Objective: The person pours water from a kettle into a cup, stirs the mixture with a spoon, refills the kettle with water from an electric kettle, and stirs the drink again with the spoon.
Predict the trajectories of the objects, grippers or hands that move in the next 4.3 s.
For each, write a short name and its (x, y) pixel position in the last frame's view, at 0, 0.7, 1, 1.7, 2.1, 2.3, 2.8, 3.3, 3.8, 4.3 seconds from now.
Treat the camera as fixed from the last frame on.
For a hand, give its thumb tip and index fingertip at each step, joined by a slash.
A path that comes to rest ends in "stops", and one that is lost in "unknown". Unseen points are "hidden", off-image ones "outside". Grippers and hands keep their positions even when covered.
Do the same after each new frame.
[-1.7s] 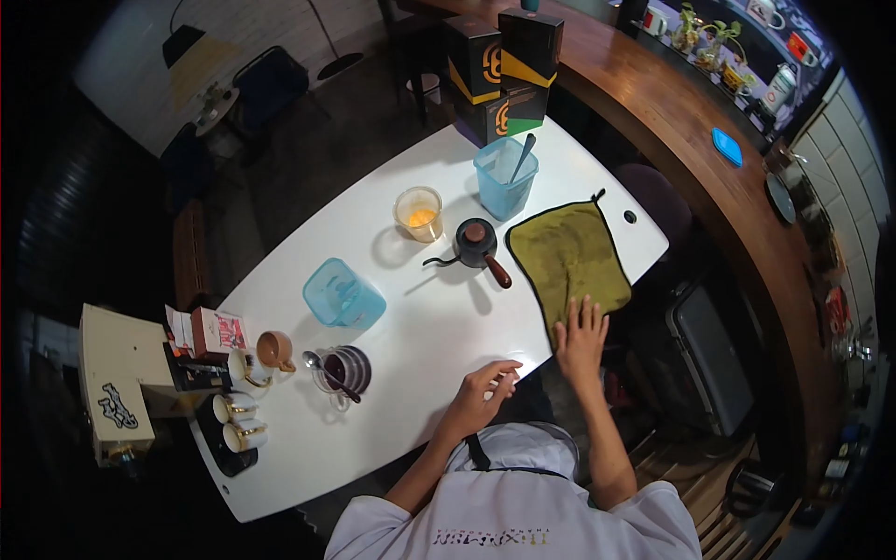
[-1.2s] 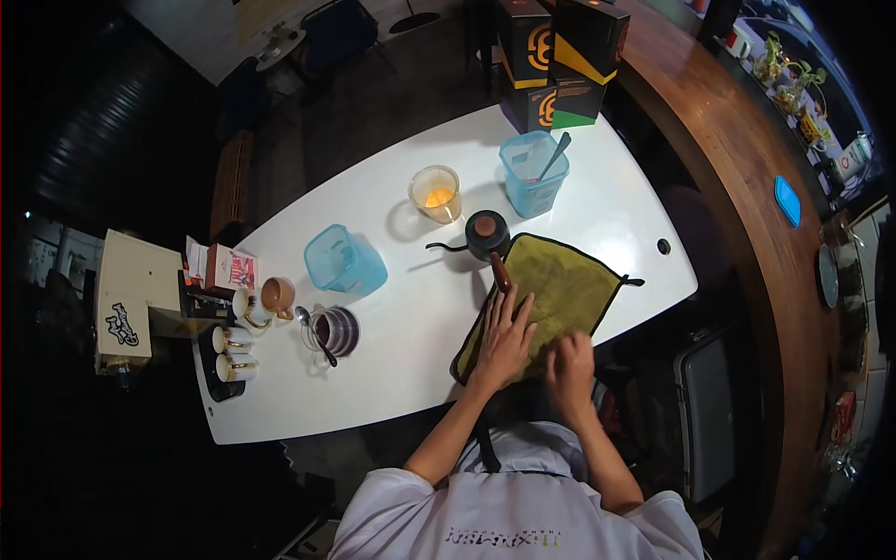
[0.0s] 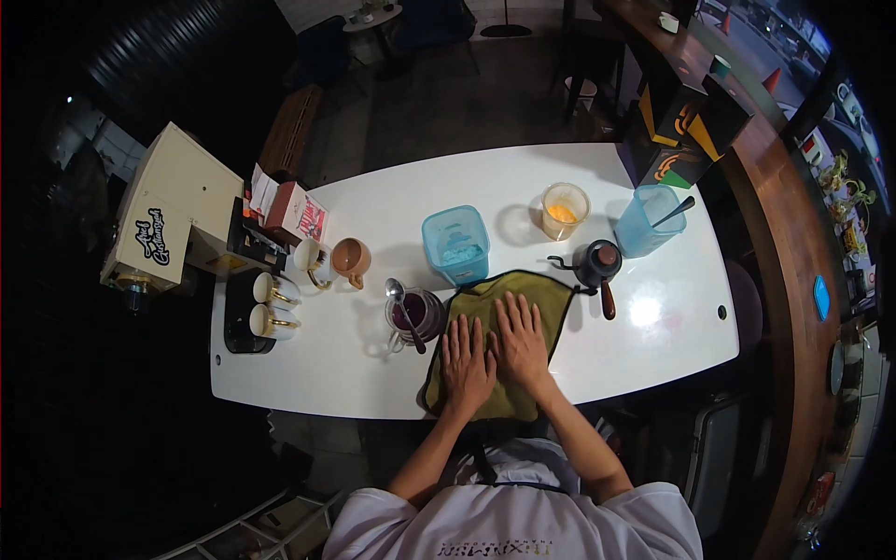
olive green cloth: (498, 340) (500, 323) (498, 307) (506, 362) (512, 372) (505, 350) (507, 356) (622, 366) (687, 326) (704, 325)
light blue plastic container: (456, 245) (455, 239) (451, 224) stops
left hand: (489, 355)/(475, 321) (498, 325)/(481, 294) (494, 307)/(477, 277) (504, 366)/(489, 339) (510, 386)/(496, 357) (502, 351)/(489, 320) (504, 363)/(485, 335) (607, 384)/(603, 350) (682, 326)/(682, 293) (648, 364)/(646, 346)
right hand: (492, 340)/(500, 303) (505, 307)/(510, 272) (501, 289)/(501, 254) (510, 361)/(510, 331) unknown

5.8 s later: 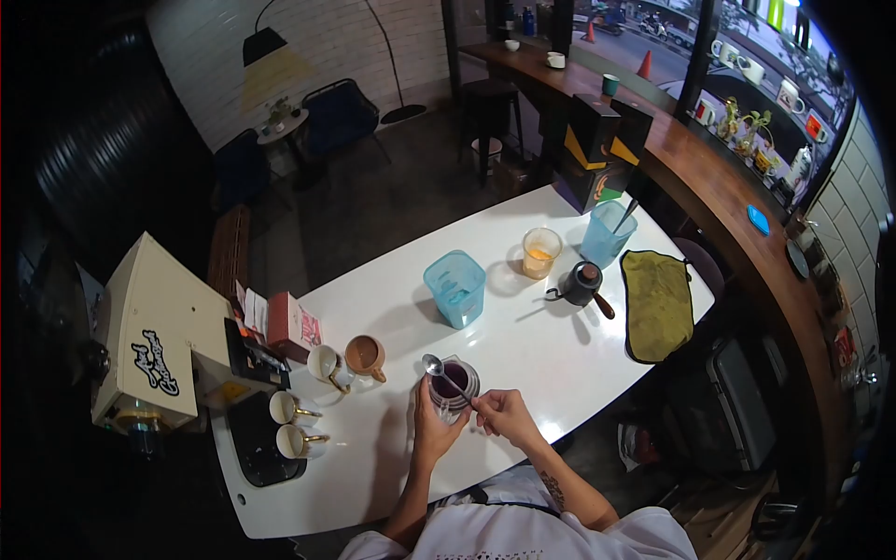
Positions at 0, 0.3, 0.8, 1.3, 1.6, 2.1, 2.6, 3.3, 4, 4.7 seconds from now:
glass server cup with dark drink: (452, 385) (453, 383) (455, 378) (457, 376) (459, 377) (470, 382) (479, 387) (483, 390) (491, 377) (491, 378)
metal spoon: (451, 382) (461, 378) (521, 382) (531, 392) (544, 386) (543, 390) (549, 394) (595, 351) (508, 367) (496, 370)
left hand: (469, 411)/(427, 373) (473, 400)/(433, 368) (471, 388)/(438, 361) (477, 388)/(444, 355) (477, 388)/(449, 356) (485, 396)/(462, 360) (496, 403)/(474, 364) (498, 406)/(477, 367) (514, 389)/(484, 358) (504, 401)/(463, 356)
right hand: (472, 399)/(473, 412) (482, 401)/(482, 410) (530, 413)/(527, 413) (530, 424)/(530, 421) (542, 418)/(542, 416) (543, 419)/(542, 419) (552, 423)/(550, 422) (594, 376)/(590, 380) (527, 391)/(527, 397) (559, 355)/(558, 358)

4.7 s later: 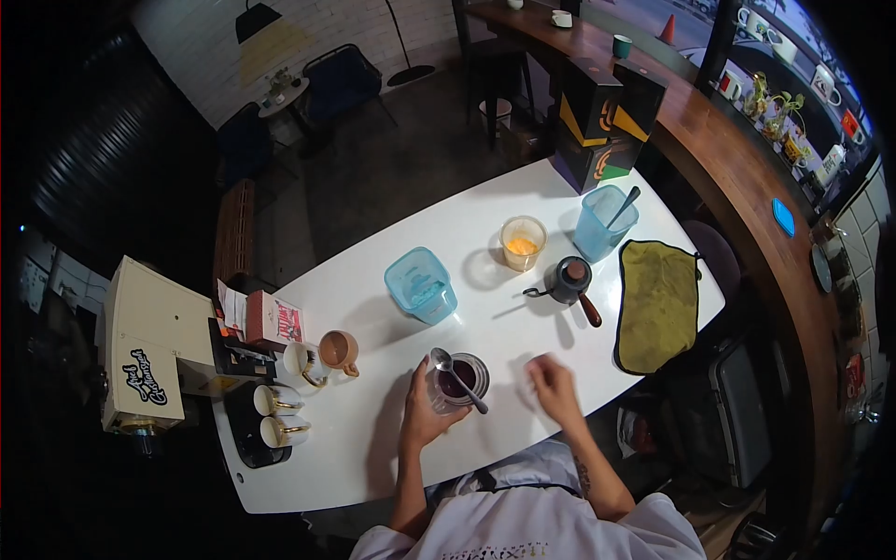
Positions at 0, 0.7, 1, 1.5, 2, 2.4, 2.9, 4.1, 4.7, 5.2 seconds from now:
black gooseneck kettle: (568, 280) (571, 306) (587, 351) (604, 424) (694, 456) (726, 520) (745, 536) (775, 481) (765, 498) (757, 492)
black kettle lid with wooden knob: (574, 272) (577, 299) (599, 347) (615, 425) (702, 463) (742, 536) (751, 554) (820, 472) stops
left hand: (468, 409)/(428, 360) (468, 396)/(464, 369) (542, 405)/(554, 393) (590, 454)/(596, 455) (680, 492)/(680, 485) (716, 534)/(712, 531) (748, 534)/(735, 539) (775, 488)/(766, 498) (769, 496)/(760, 509) (760, 492)/(751, 505)
right hand: (529, 366)/(530, 368) (574, 338)/(591, 291) (583, 386)/(618, 344) (591, 459)/(626, 448) (660, 518)/(680, 511) (731, 542)/(742, 541) (749, 550)/(749, 558) (815, 495)/(819, 495) (741, 546)/(738, 551) (739, 558)/outside

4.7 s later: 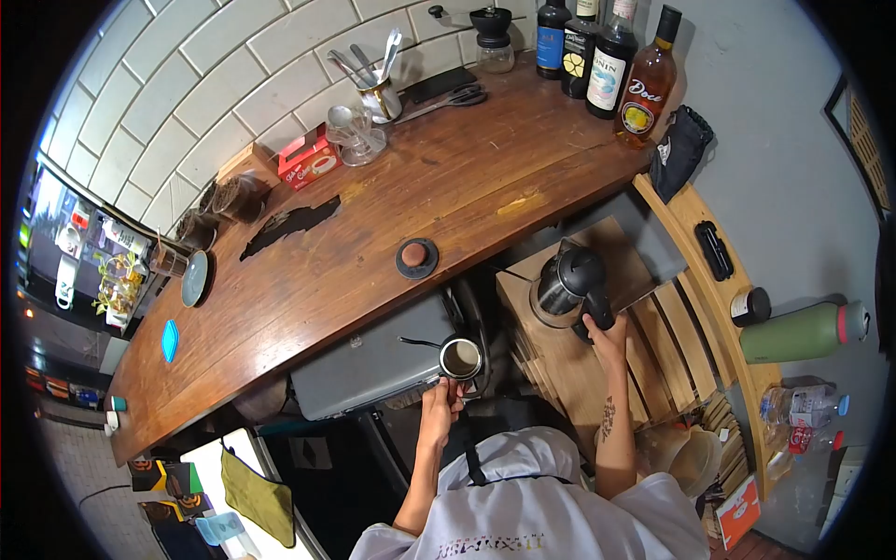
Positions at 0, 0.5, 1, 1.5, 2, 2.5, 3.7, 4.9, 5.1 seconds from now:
black gooseneck kettle: (461, 358) (446, 376) (392, 398) (331, 465) (328, 481) (334, 468) (340, 454) (345, 451) (347, 450)
steel and black electric kettle: (570, 281) (577, 285) (509, 360) (380, 455) (359, 474) (363, 459) (372, 450) (380, 446) (381, 446)
left hand: (443, 376)/(460, 393) (432, 394)/(450, 411) (380, 416)/(400, 430) (330, 483)/(348, 483) (329, 497)/(344, 493) (334, 485)/(350, 483) (340, 472)/(355, 471) (343, 467)/(361, 465) (344, 466)/(363, 463)
right hand: (580, 318)/(590, 316) (600, 322)/(606, 320) (561, 393)/(570, 397) (414, 460)/(415, 454) (369, 472)/(372, 464) (369, 461)/(371, 451) (377, 450)/(380, 440) (386, 447)/(387, 435) (389, 450)/(387, 435)

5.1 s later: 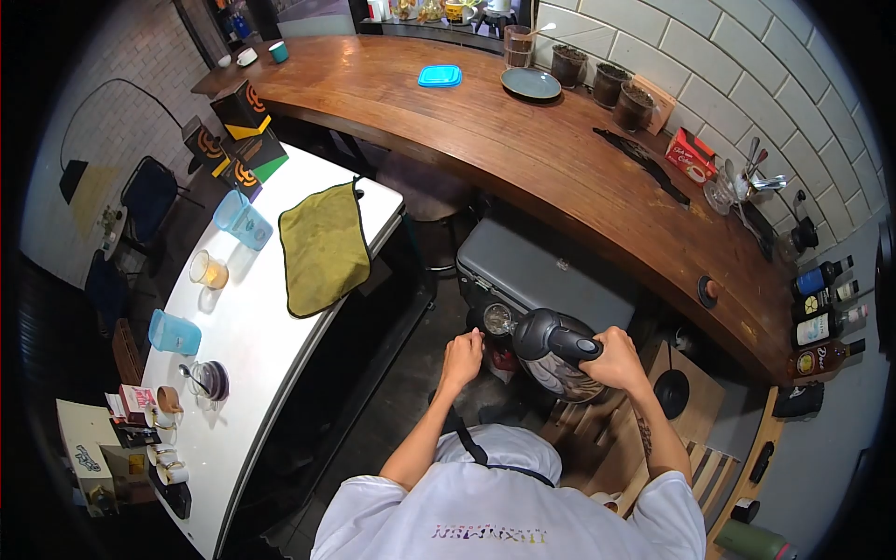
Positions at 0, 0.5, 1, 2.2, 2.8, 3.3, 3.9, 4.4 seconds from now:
black gooseneck kettle: (491, 319) (494, 321) (496, 320) (514, 317) (561, 327) (602, 337) (619, 340) (605, 335)
steel and black electric kettle: (556, 353) (556, 353) (556, 354) (568, 350) (652, 384) (693, 396) (685, 396) (694, 399)
left hand: (477, 327)/(480, 340) (478, 327)/(483, 347) (480, 328)/(485, 349) (496, 323)/(502, 347) (542, 329)/(544, 349) (585, 337)/(584, 357) (603, 337)/(599, 358) (589, 337)/(587, 358)
right hand: (586, 365)/(587, 354) (588, 362)/(592, 356) (588, 366)/(589, 357) (606, 378)/(609, 374) (661, 425)/(659, 430) (689, 426)/(686, 431) (683, 422)/(680, 428) (722, 324)/(733, 317)

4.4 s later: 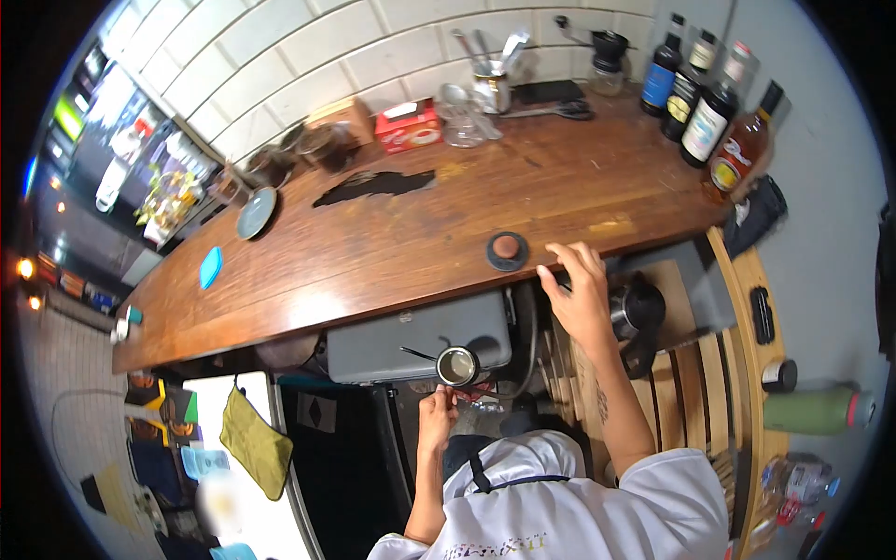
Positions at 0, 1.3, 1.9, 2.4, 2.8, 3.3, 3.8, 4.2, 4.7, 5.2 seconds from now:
black gooseneck kettle: (456, 367) (282, 510) (261, 520) (260, 533) (251, 535) (251, 537) (247, 541) (240, 549) (232, 550) (231, 550)
black kettle lid with wooden knob: (507, 249) (270, 515) (244, 528) (257, 530) (249, 532) (247, 534) (244, 538) (237, 547) (231, 550) (230, 550)
left hand: (440, 383)/(455, 400) (282, 523)/(304, 532) (267, 534)/(281, 536) (267, 543)/(277, 542) (265, 544)/(274, 539) outside outside stops
right hand: (543, 275)/(552, 253) (280, 522)/(263, 511) (248, 527)/(235, 519) (260, 538)/(247, 529) (260, 544)/(241, 527) (270, 547)/(241, 529) (263, 543)/(234, 534) (255, 553)/(228, 543) (250, 553)/(223, 550) (249, 554)/(224, 551)

